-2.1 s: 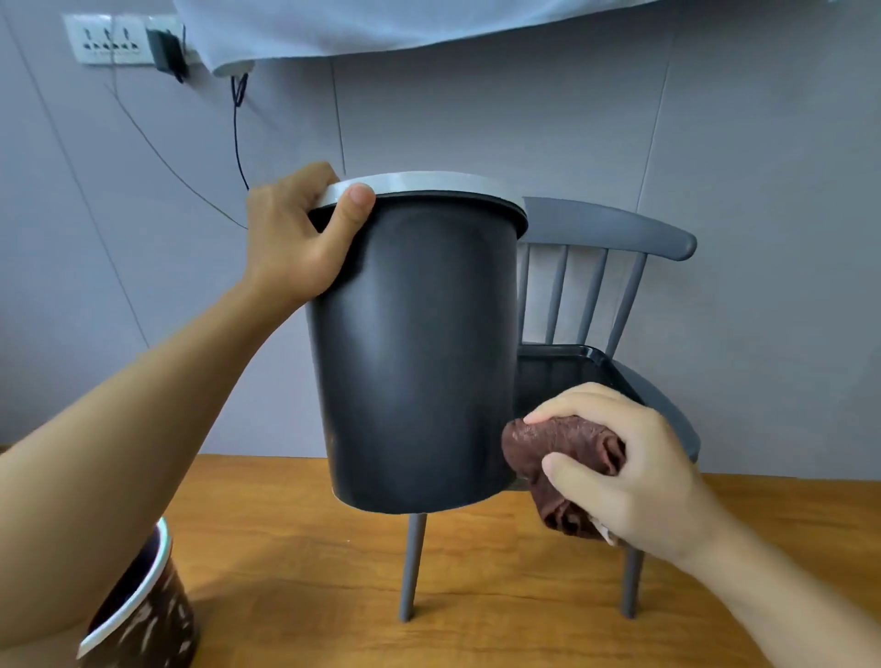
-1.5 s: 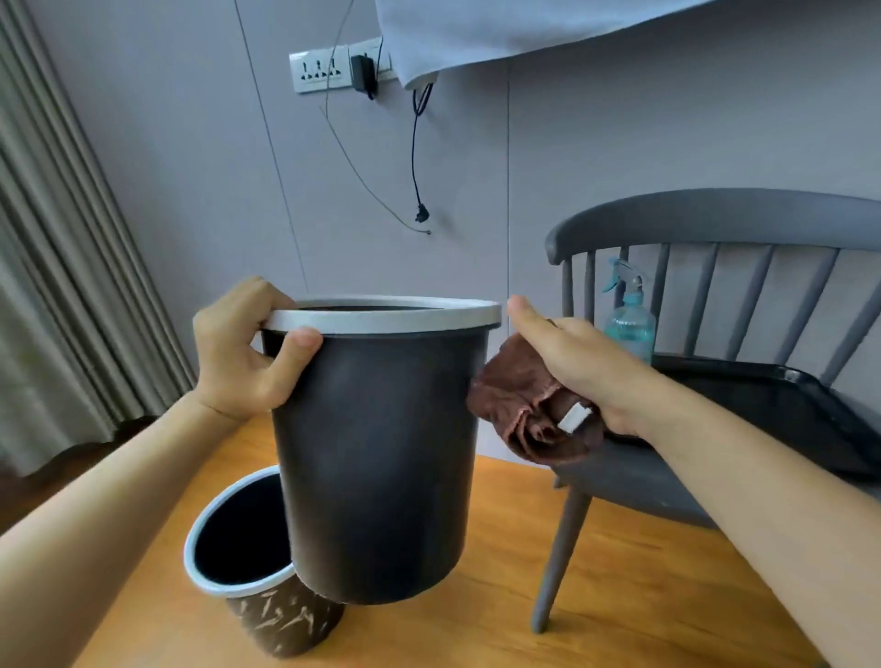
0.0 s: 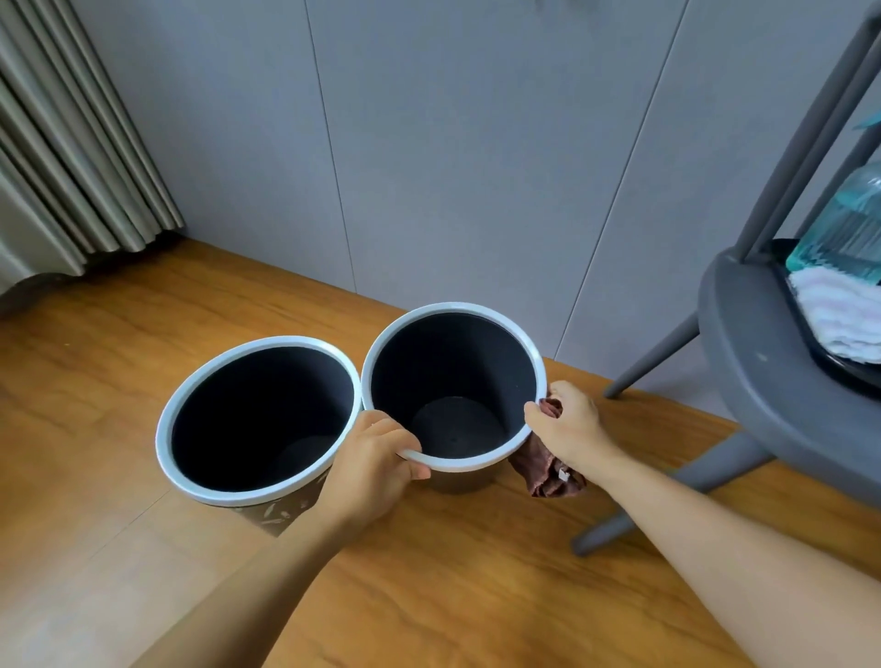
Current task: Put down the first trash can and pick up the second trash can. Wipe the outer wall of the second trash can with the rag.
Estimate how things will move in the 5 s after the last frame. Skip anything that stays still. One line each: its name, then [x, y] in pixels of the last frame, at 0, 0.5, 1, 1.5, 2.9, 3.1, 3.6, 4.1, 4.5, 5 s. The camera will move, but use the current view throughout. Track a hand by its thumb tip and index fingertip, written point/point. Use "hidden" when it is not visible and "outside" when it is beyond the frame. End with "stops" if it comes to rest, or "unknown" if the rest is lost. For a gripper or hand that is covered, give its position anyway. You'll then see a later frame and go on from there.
plain black trash can with white rim: [454, 394] [460, 396] [493, 380] stops
brown rag: [546, 459] [544, 455] [395, 532] [359, 516] hidden hidden hidden hidden hidden hidden
left hand: [425, 470]/[422, 462] [434, 442]/[434, 421] [258, 456]/[254, 433] [233, 507]/[226, 496] unknown
right hand: [528, 405]/[545, 417] [524, 394]/[540, 394] [358, 480]/[359, 422] [319, 468]/[318, 447] unknown

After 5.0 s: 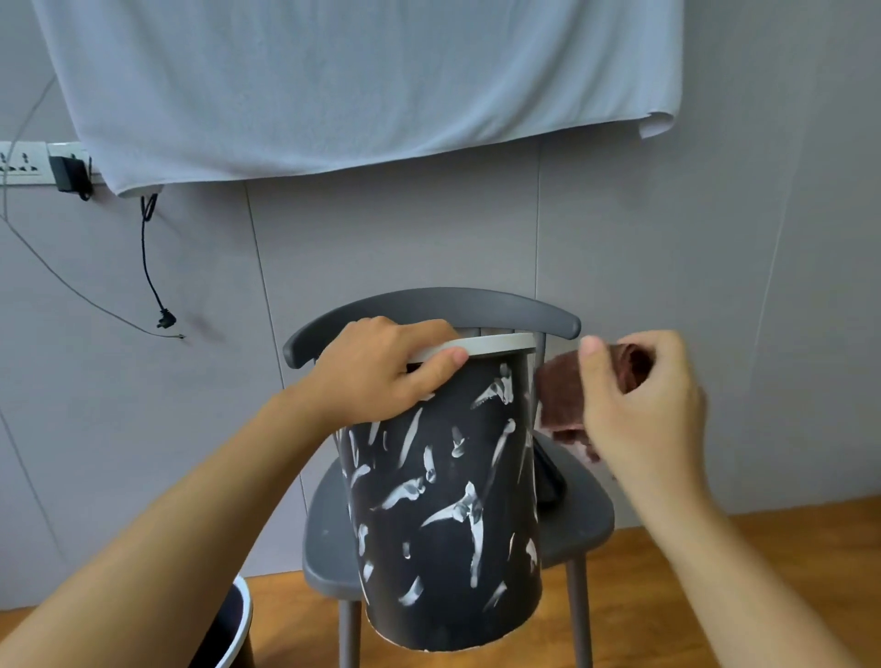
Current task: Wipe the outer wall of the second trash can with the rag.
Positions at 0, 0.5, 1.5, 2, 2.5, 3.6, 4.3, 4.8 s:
black trash can with white smears: [440, 493] [431, 478] [419, 467] [418, 469] [414, 470] [412, 459] stops
brown rag: [578, 391] [507, 403] [466, 373] [461, 379] [478, 373] [456, 374] [476, 364] [467, 372]
left hand: [461, 345]/[458, 351] [430, 325]/[452, 332] [413, 313]/[422, 324] [437, 312]/[440, 322] [438, 311]/[445, 320] [427, 311]/[439, 318] [446, 310]/[451, 319] [443, 307]/[446, 316]
right hand: [593, 340]/[619, 349] [488, 425]/[505, 364] [473, 381]/[472, 330] [453, 387]/[460, 341] [469, 374]/[481, 344] [435, 378]/[438, 358] [453, 365]/[456, 342] [437, 389]/[446, 349]

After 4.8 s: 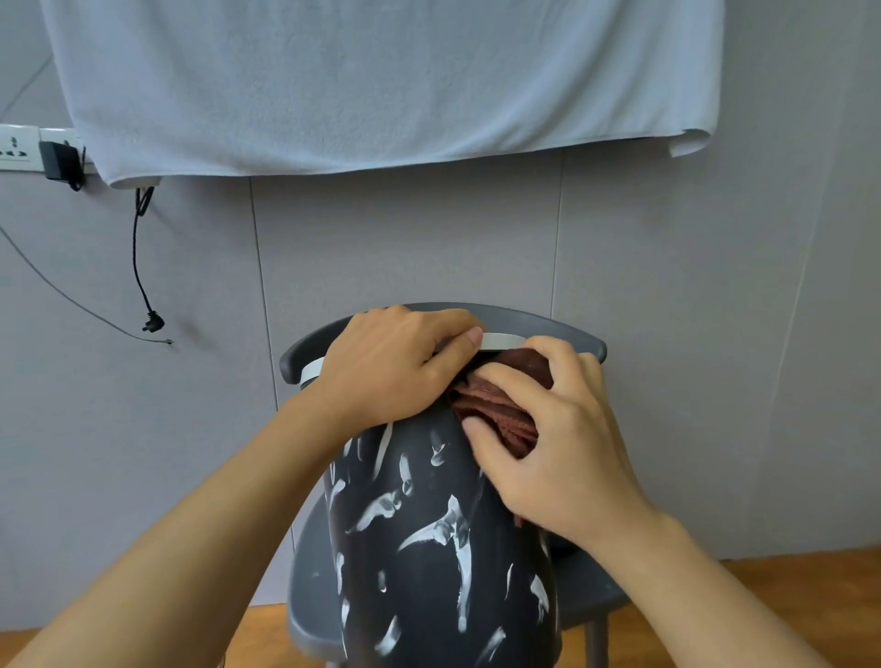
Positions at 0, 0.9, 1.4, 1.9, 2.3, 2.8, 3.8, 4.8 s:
black trash can with white smears: [440, 507] [435, 513] [438, 519] [433, 514] [432, 513] [423, 502] [420, 488] [427, 491]
brown rag: [501, 402] [485, 434] [503, 422] [490, 454] [495, 417] [482, 487] [499, 523] outside
left hand: [476, 323]/[474, 334] [471, 326]/[471, 335] [475, 323]/[473, 332] [469, 329]/[458, 327] [466, 330]/[458, 327] [448, 322]/[441, 318] [444, 322]/[436, 326] [463, 325]/[451, 322]
right hand: [465, 421]/[475, 373] [459, 460]/[450, 442] [482, 443]/[491, 387] [475, 478]/[475, 423] [473, 449]/[497, 363] [460, 516]/[465, 453] [473, 546]/[480, 478] outside/[471, 651]

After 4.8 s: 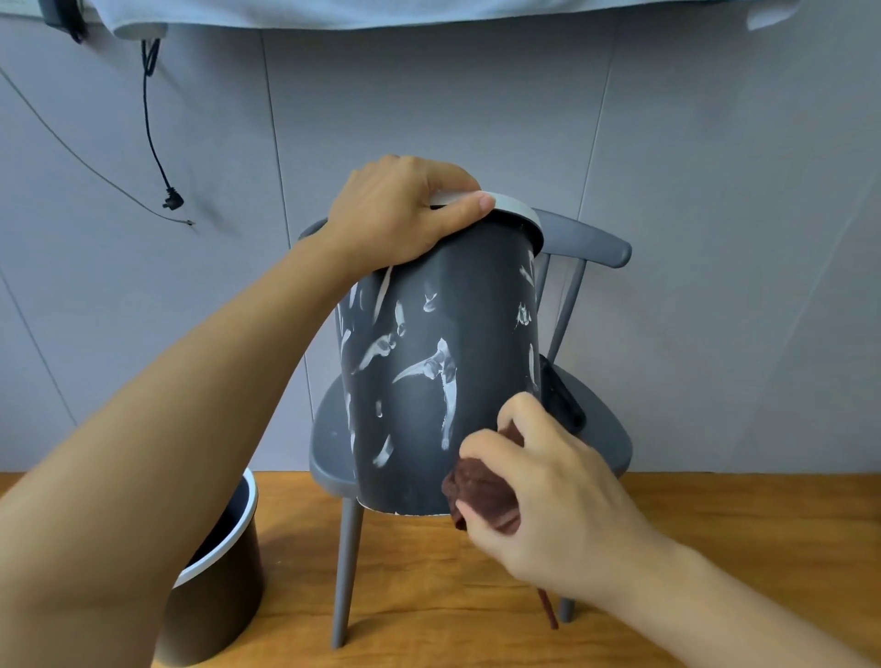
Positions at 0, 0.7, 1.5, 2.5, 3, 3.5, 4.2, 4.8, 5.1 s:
black trash can with white smears: [439, 355] [434, 354] [430, 356] [431, 347] [434, 353] [426, 354] [435, 375] [431, 367] [427, 368]
brown rag: [482, 492] [518, 414] [497, 411] [524, 493] [512, 374] [502, 446] [523, 273] [508, 393] [502, 393]
left hand: [487, 189]/[474, 193] [481, 189]/[469, 192] [479, 185]/[455, 198] [473, 182]/[456, 192] [488, 187]/[465, 194] [464, 178]/[447, 191] [480, 190]/[465, 207] [462, 185]/[431, 211] [483, 201]/[446, 210]
right hand: [456, 515]/[469, 475] [487, 430]/[500, 386] [470, 431]/[486, 371] [498, 495]/[502, 469] [484, 365]/[495, 334] [473, 449]/[485, 418] [499, 257]/[521, 235] [478, 396]/[490, 360] [471, 396]/[483, 351]

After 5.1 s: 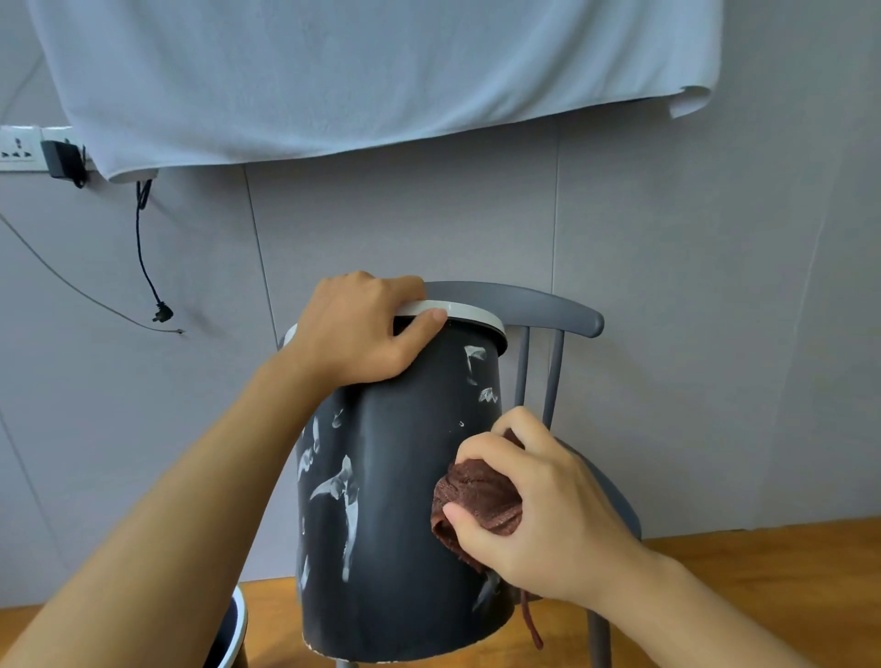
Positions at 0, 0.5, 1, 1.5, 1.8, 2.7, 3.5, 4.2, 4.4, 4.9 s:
black trash can with white smears: [401, 482] [452, 479] [444, 472] [450, 481] [440, 467] [440, 459] [446, 468] [432, 476] [436, 479] [439, 472]
brown rag: [476, 507] [498, 426] [503, 567] [516, 410] [500, 488] [525, 532] [556, 470] [506, 409] [495, 409] [532, 374]
left hand: [439, 310]/[407, 319] [469, 305]/[440, 320] [456, 303]/[424, 322] [472, 311]/[436, 330] [455, 305]/[429, 319] [449, 302]/[426, 315] [452, 307]/[429, 322] [422, 305]/[404, 323] [427, 307]/[410, 321] [431, 305]/[414, 320]
right hand: [444, 515]/[453, 461] [469, 433]/[490, 369] [478, 569]/[493, 538] [484, 407]/[529, 351] [481, 476]/[493, 427] [497, 530]/[508, 469] [522, 496]/[567, 401] [484, 416]/[526, 348] [461, 432]/[493, 360] [524, 397]/[542, 349]

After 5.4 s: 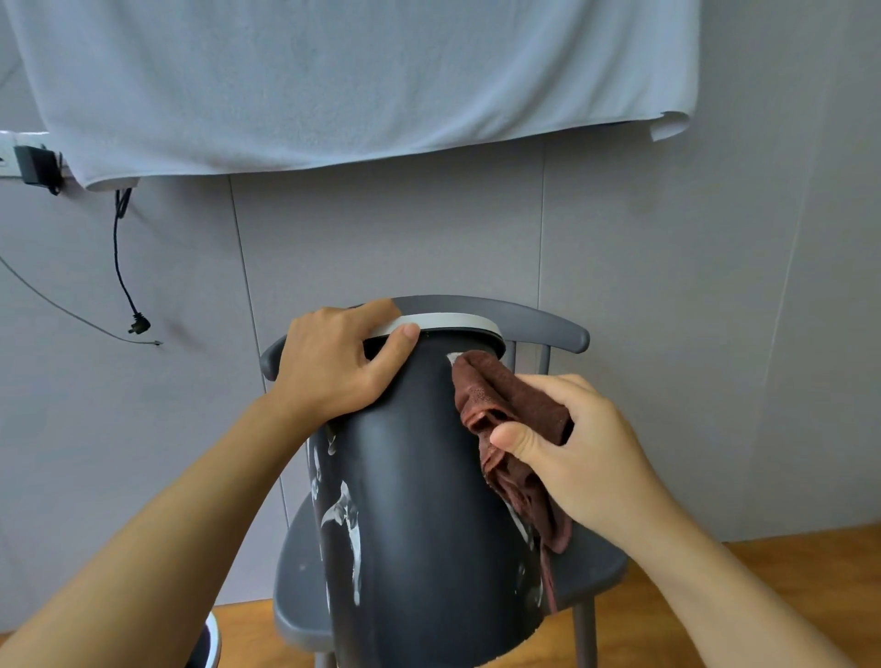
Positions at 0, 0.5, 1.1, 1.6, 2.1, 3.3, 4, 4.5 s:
black trash can with white smears: [420, 496] [431, 493] [433, 497] [432, 503] [434, 500] [450, 493] [443, 496] [444, 500]
brown rag: [509, 434] [515, 419] [495, 440] [521, 439] [528, 386] [543, 405] [499, 375] [508, 384]
left hand: [408, 323]/[393, 338] [466, 393]/[407, 346] [458, 366]/[401, 340] [472, 372]/[410, 338] [471, 390]/[401, 341] [457, 321]/[419, 342] [444, 317]/[413, 342] [448, 317]/[420, 344]
right hand: [491, 427]/[499, 378] [498, 385]/[508, 371] [470, 419]/[476, 343] [506, 392]/[504, 362] [535, 327]/[554, 329] [518, 377]/[523, 351] [487, 379]/[491, 350] [487, 380]/[483, 352]

